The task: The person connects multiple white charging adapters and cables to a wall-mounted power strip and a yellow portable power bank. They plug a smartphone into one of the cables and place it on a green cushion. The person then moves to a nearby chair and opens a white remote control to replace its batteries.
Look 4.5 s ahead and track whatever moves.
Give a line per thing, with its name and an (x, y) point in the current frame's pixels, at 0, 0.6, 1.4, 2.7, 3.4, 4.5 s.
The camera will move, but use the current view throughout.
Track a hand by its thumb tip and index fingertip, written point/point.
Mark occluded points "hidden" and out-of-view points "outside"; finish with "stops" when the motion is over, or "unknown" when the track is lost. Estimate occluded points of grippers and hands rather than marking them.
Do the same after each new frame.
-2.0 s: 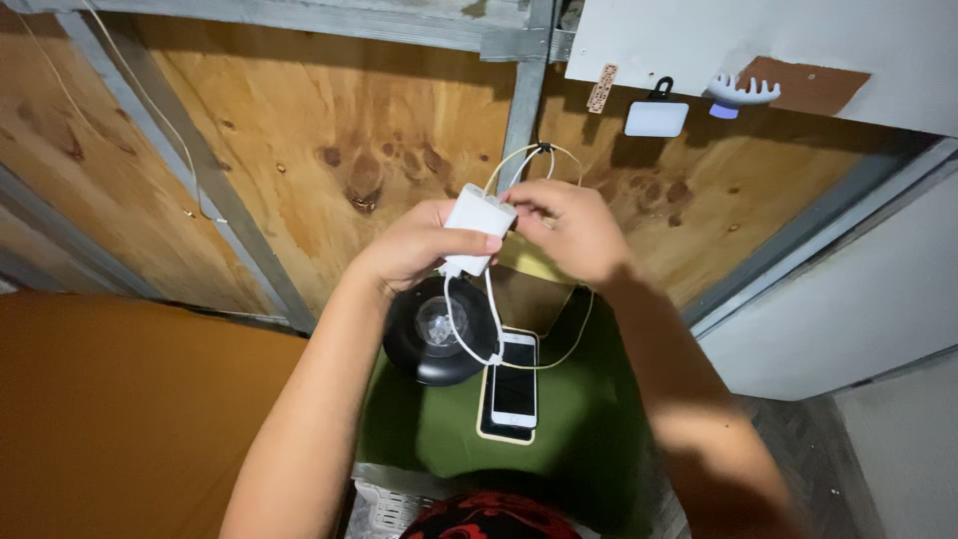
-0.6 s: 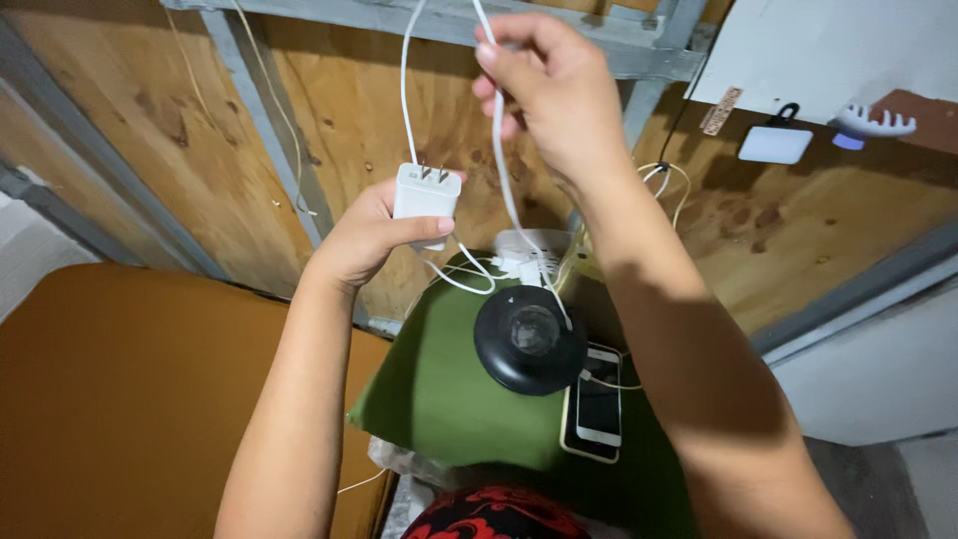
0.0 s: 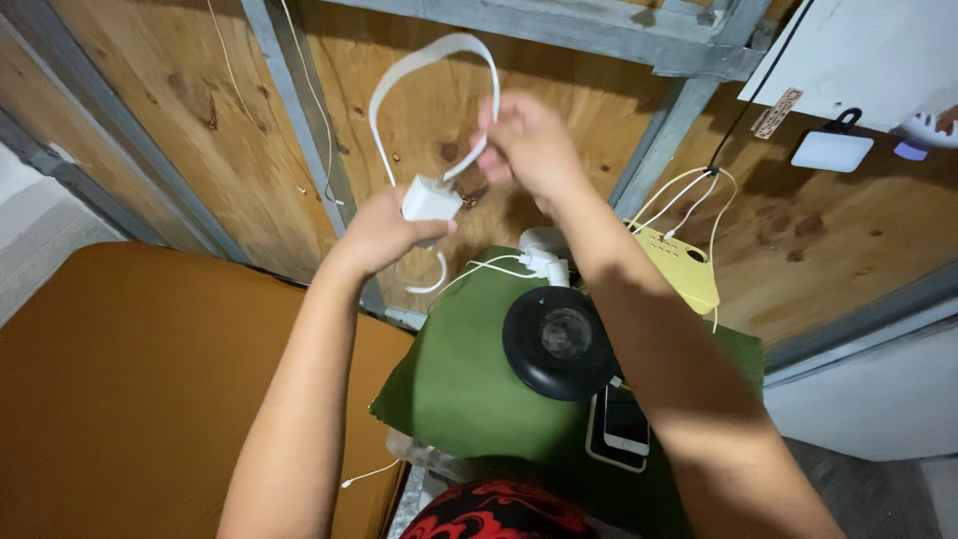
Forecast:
white charging adapter: (430, 205) (459, 272) (526, 247) (559, 242) (554, 245) (580, 246)
white charging cable: (412, 63) (435, 216) (450, 265) (503, 229) (500, 228) (534, 210)
left hand: (447, 231)/(439, 215) (464, 296)/(450, 280) (426, 275)/(426, 273) (488, 249)/(499, 244) (479, 256)/(490, 241) (545, 221)/(538, 195)
right hand: (486, 122)/(483, 112) (477, 255)/(475, 245) (533, 242)/(543, 229) (572, 234)/(574, 233) (558, 247)/(567, 243) (603, 206)/(597, 195)

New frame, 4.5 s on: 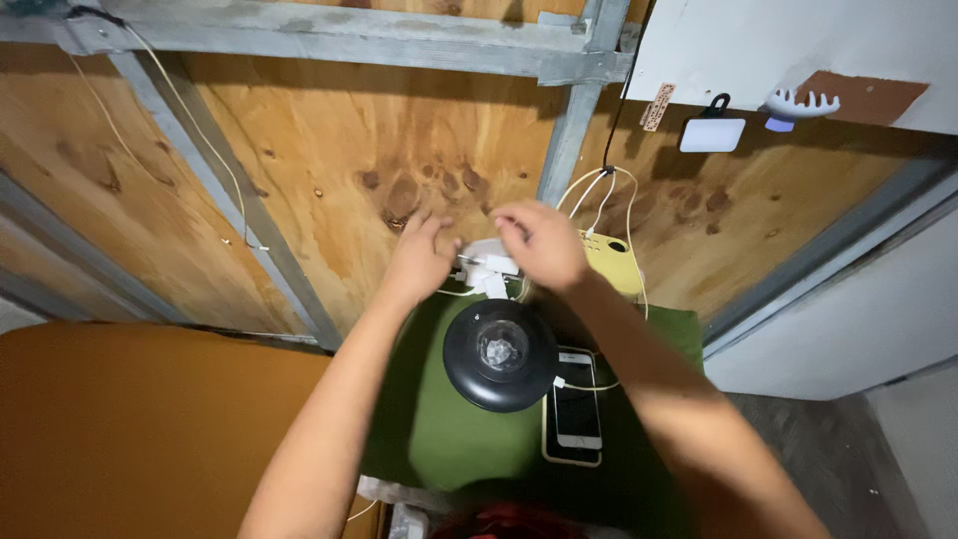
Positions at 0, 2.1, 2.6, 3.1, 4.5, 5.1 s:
square white charging adapter: hidden hidden hidden outside (487, 289) (490, 307)
black and cream multi-head cable: (609, 169) (609, 169) (609, 169) (675, 256) (686, 312) (685, 312)
left hand: (458, 243)/(448, 218) outside outside outside (488, 286)/(480, 286) (493, 309)/(481, 306)

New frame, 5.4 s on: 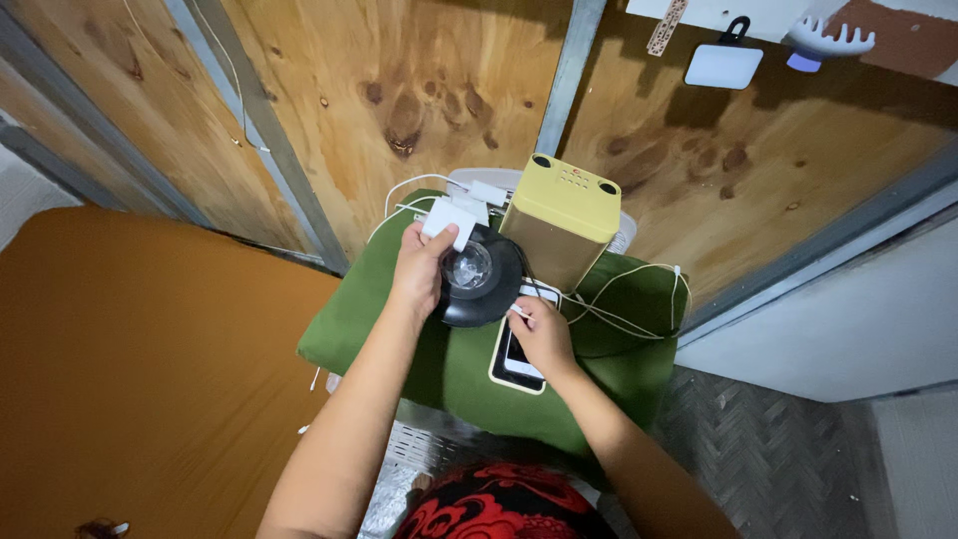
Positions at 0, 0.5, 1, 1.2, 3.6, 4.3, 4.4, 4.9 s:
square white charging adapter: (449, 223) (444, 230) (458, 212) (486, 191) outside (563, 61) (557, 63) (478, 75)
black and cream multi-head cable: (674, 273) (672, 271) (673, 269) (672, 267) (591, 32) outside outside (112, 68)
left hand: (452, 227)/(440, 222) (445, 231)/(437, 225) (458, 217)/(446, 202) (487, 197)/(478, 169) (525, 25)/(516, 39) outside outside unknown
right hand: (510, 314)/(516, 306) (508, 321)/(514, 306) (532, 295)/(535, 287) (520, 241)/(541, 202) outside (575, 75)/(564, 58) (569, 77)/(559, 61) (476, 85)/(500, 36)

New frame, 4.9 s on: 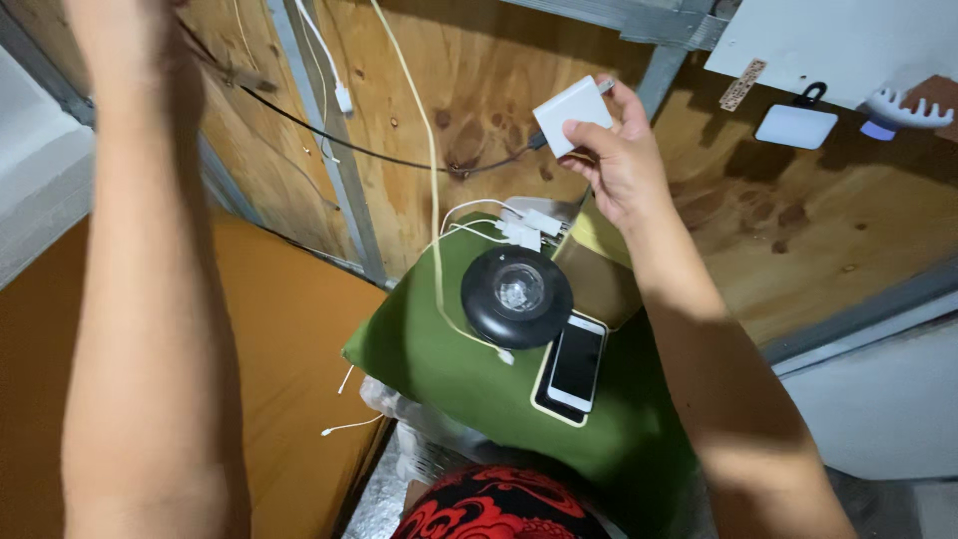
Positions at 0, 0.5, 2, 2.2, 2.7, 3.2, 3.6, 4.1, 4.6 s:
square white charging adapter: (573, 117) (518, 116) (601, 148) (595, 139) (515, 150) (454, 156) (456, 160) (471, 151) (506, 129)
black and cream multi-head cable: (247, 82) (206, 26) (390, 242) (391, 232) (362, 237) (473, 184) (475, 184) (486, 174) (508, 162)
right hand: (573, 126)/(597, 84) (517, 123)/(540, 97) (600, 153)/(630, 134) (594, 138)/(617, 116) (517, 145)/(520, 131) (480, 186)/(476, 179) (471, 186)/(466, 187) (482, 173)/(475, 178) (513, 152)/(504, 160)

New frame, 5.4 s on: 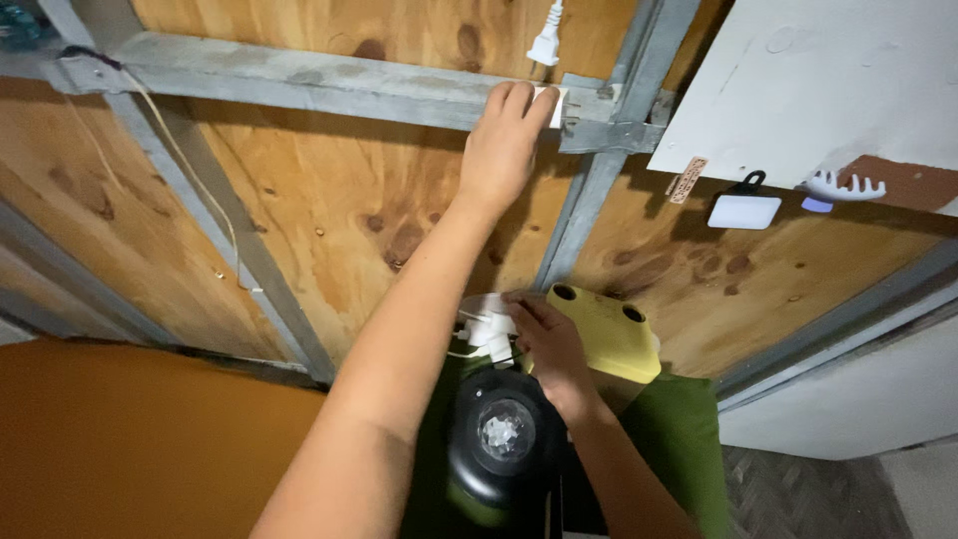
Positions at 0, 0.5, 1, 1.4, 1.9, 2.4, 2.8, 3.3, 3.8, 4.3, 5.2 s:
square white charging adapter: (546, 106) (566, 97) (578, 88) stops
black and cream multi-head cable: (509, 308) (515, 308) (523, 333) (504, 313) (362, 334) (327, 396) (297, 347) (323, 262) (367, 225) (395, 190) (528, 118)
left hand: (526, 130)/(552, 91) (542, 125)/(577, 84) (560, 102)/(565, 93) (512, 170)/(531, 134) (341, 384)/(338, 340) (354, 386)/(350, 380) (309, 352)/(304, 346) (318, 290)/(321, 261) (375, 241)/(380, 217) (394, 218)/(402, 191) (475, 241)/(486, 217)
right hand: (515, 308)/(504, 301) (521, 303)/(509, 297) (542, 294)/(524, 286) (540, 276)/(522, 269) (418, 201)/(400, 184) (428, 139)/(411, 111) (491, 249)/(494, 240) (495, 286)/(498, 270) (395, 256)/(388, 202) (455, 188)/(434, 177) (587, 94)/(581, 77)

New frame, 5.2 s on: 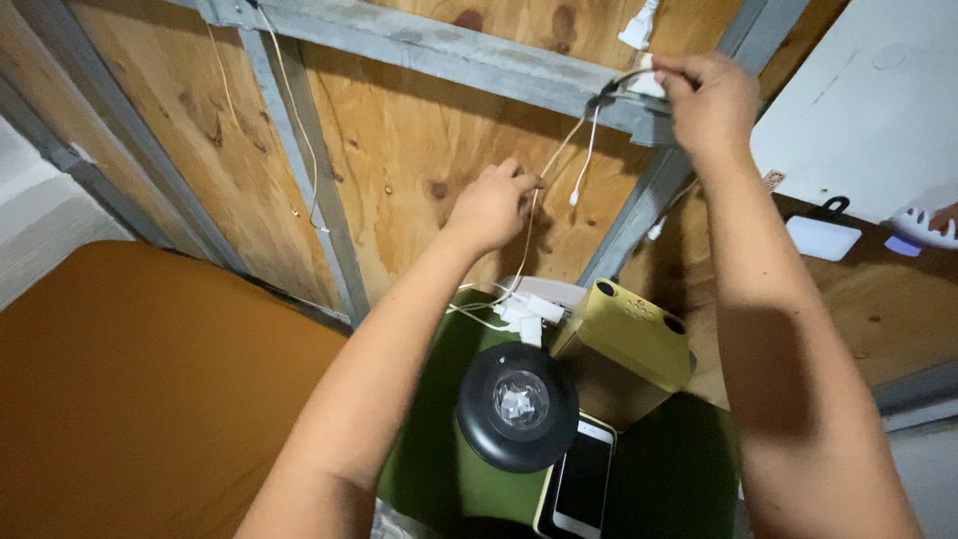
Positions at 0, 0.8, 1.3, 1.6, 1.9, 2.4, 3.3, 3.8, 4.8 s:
white charging adapter: (545, 310) (545, 310) (545, 310) (545, 310) (532, 302) (529, 299) (466, 255) (424, 236) (481, 167)
white charging cable: (479, 286) (479, 286) (479, 286) (479, 286) (479, 286) (479, 286) (457, 301) (447, 315) (456, 317)
black and cream multi-head cable: (602, 97) (639, 145) (678, 117) stops
left hand: (526, 206)/(541, 185) (535, 198)/(551, 182) (500, 215)/(515, 201) (480, 238)/(494, 223) (453, 264)/(474, 251) (444, 271)/(462, 263) (475, 273)/(472, 246) (418, 240)/(432, 242) (480, 189)/(468, 149)
right hand: (665, 79)/(663, 61) (713, 136)/(696, 116) (636, 198)/(631, 173) (552, 279)/(554, 277) (541, 299)/(546, 302) (539, 301)/(536, 296) (480, 249)/(485, 213) (443, 272)/(436, 278) (508, 269)/(502, 261)

